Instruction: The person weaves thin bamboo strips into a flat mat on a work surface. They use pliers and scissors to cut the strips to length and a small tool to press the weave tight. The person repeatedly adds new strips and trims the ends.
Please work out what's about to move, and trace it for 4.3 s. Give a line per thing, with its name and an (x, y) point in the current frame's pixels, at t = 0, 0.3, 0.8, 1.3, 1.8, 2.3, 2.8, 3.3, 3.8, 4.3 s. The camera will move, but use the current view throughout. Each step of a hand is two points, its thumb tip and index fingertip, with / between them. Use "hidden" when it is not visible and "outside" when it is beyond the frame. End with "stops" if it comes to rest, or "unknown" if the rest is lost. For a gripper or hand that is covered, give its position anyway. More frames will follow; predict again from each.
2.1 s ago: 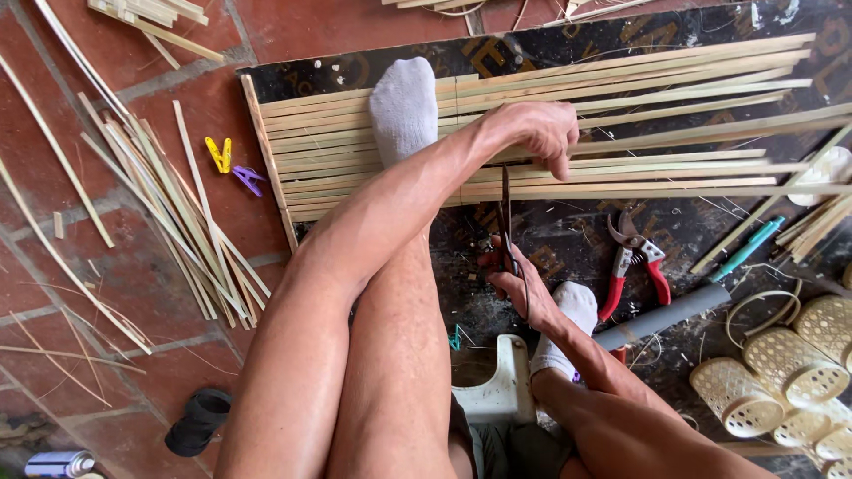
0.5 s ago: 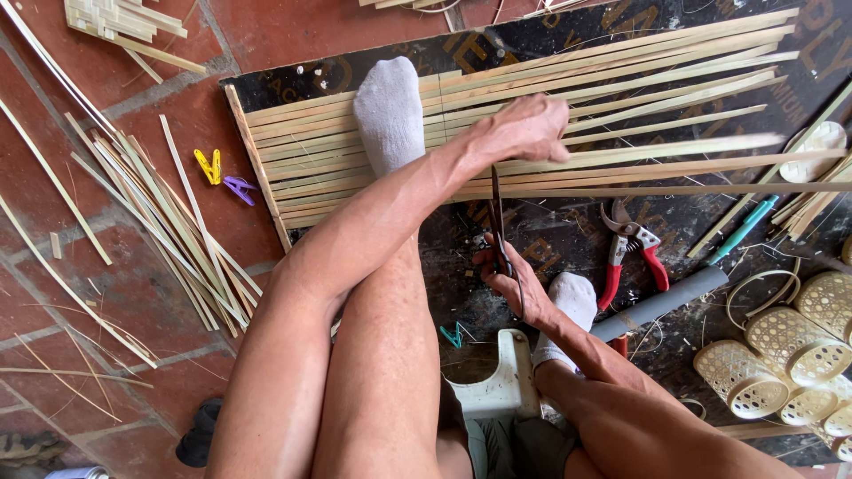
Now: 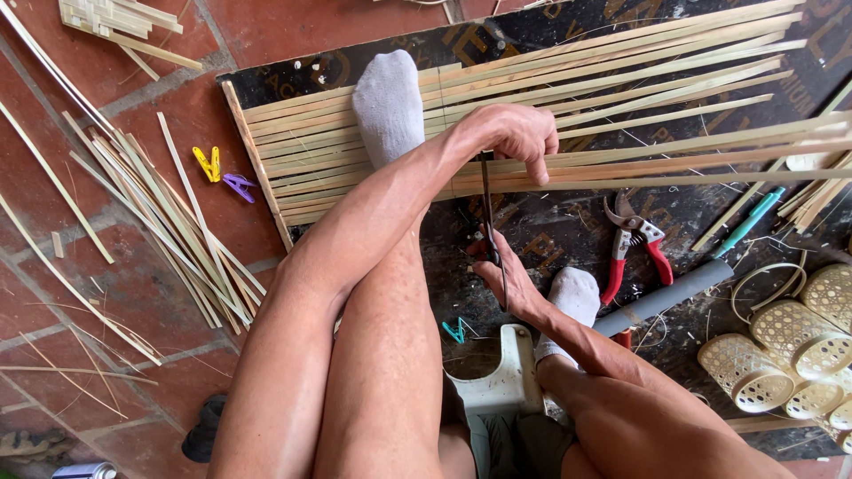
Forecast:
black metal scissors: (490, 234) (486, 231) (487, 229) (492, 227) (488, 226) (487, 231) (486, 228) (480, 225) (572, 306) (589, 320)
bunch of thin bamboo strips: (659, 162) (650, 155) (656, 152) (662, 132) (689, 153) (681, 158) (668, 124) (666, 77) (660, 143) (647, 141)
single pale bamboo strip: hidden hidden hidden hidden hidden (625, 217) (589, 238) stops
left hand: (542, 185)/(529, 166) (539, 181)/(529, 160) (549, 180)/(538, 160) (550, 165)/(536, 145) (542, 190)/(562, 179) (530, 206)/(549, 195) (550, 187)/(548, 180) (567, 155)/(563, 150) (527, 184)/(523, 183) (522, 185)/(530, 183)
right hand: (477, 266)/(481, 227) (473, 263)/(477, 231) (473, 257)/(477, 232) (487, 249)/(487, 232) (480, 253)/(483, 234) (482, 257)/(484, 233) (481, 253)/(486, 230) (485, 248)/(486, 232) (576, 347)/(549, 314) (587, 345)/(566, 329)

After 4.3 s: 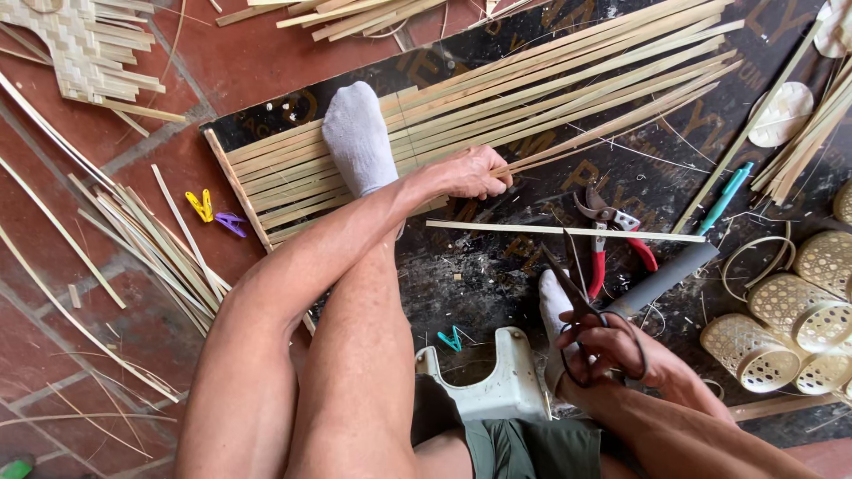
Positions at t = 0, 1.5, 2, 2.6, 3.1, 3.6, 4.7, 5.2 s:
black metal scissors: (583, 311) (527, 214) (520, 204) (531, 216) (487, 228) (464, 207) (466, 202) (464, 195)
bunch of thin bamboo strips: (612, 130) (62, 220) hidden hidden hidden hidden hidden hidden
bunch of thin bamboo strips: (579, 101) (579, 101) (579, 101) (598, 77) (599, 86) (597, 92) (598, 82) (591, 75)
left hand: (500, 188)/(509, 185) (177, 269)/(179, 270) (270, 198)/(248, 179) (490, 149)/(489, 141) (499, 149)/(491, 150) (500, 148)/(496, 147) (506, 143)/(507, 146) (508, 138)/(511, 140)
right hand: (583, 336)/(562, 323) (528, 250)/(504, 220) (521, 245)/(495, 206) (528, 262)/(516, 210) (490, 267)/(479, 227) (459, 234)/(454, 212) (460, 229)/(461, 201) (454, 221)/(455, 195)

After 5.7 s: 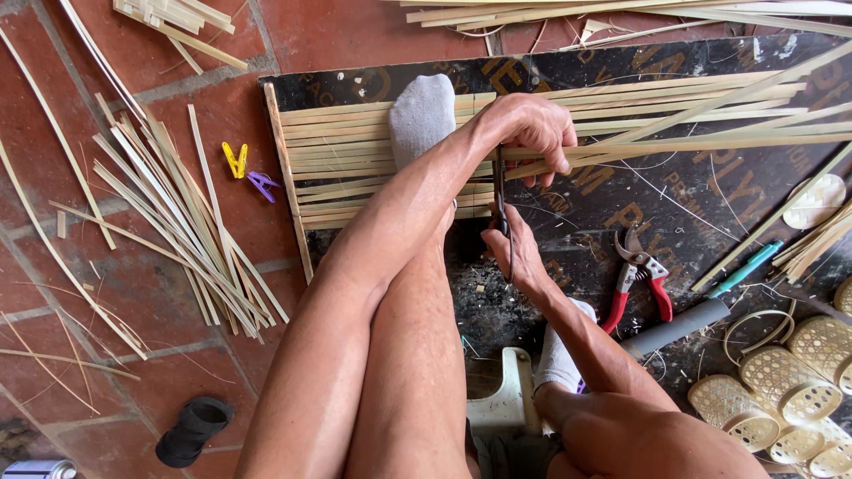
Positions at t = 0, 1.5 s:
black metal scissors: (502, 213) (571, 252)
bunch of thin bamboo strips: (666, 134) (206, 234)
left hand: (566, 171)/(560, 173) (241, 286)/(238, 274)
right hand: (488, 232)/(492, 210) (571, 287)/(543, 249)

